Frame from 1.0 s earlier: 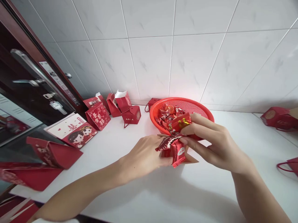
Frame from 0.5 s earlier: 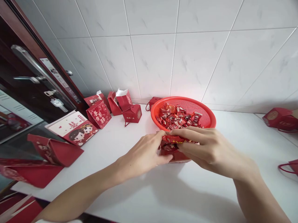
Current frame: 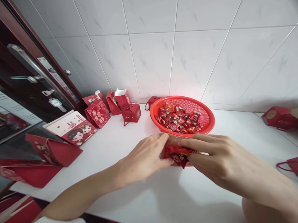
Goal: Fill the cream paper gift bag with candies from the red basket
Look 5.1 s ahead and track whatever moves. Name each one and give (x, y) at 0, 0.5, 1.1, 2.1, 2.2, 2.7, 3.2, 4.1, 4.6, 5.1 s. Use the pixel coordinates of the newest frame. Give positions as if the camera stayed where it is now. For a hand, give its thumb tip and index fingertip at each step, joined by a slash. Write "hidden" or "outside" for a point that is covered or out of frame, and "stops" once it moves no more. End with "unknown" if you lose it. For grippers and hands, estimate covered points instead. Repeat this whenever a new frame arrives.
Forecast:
cream and red paper gift bag with cartoon couple: (177, 159) (178, 158) (181, 156) (172, 151) (171, 151) (174, 150) (176, 154) (177, 154) (177, 154) (178, 151)
handful of red wrapped candies: (178, 154) (179, 150) (182, 143) (170, 145) (168, 147) (171, 146) hidden hidden hidden hidden
left hand: (175, 159)/(168, 152) (169, 154)/(174, 152) (170, 150)/(175, 147) (160, 143)/(171, 134) (160, 142)/(169, 134) (161, 140)/(170, 141) (162, 143)/(165, 150) (169, 154)/(178, 158) (170, 150)/(173, 153) (170, 134)/(177, 133)
right hand: (190, 153)/(188, 166) (183, 152)/(184, 160) (190, 146)/(182, 139) (184, 142)/(169, 146) (179, 141)/(165, 143) (182, 149)/(174, 154) (185, 149)/(172, 156) unknown

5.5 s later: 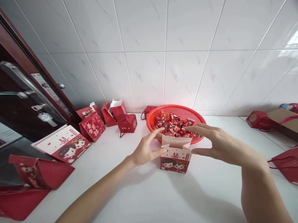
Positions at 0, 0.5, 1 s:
left hand: (166, 150)/(165, 129) (167, 144)/(170, 140) (168, 147)/(171, 146)
right hand: (190, 149)/(183, 133) (185, 146)/(186, 152) (188, 152)/(180, 146)

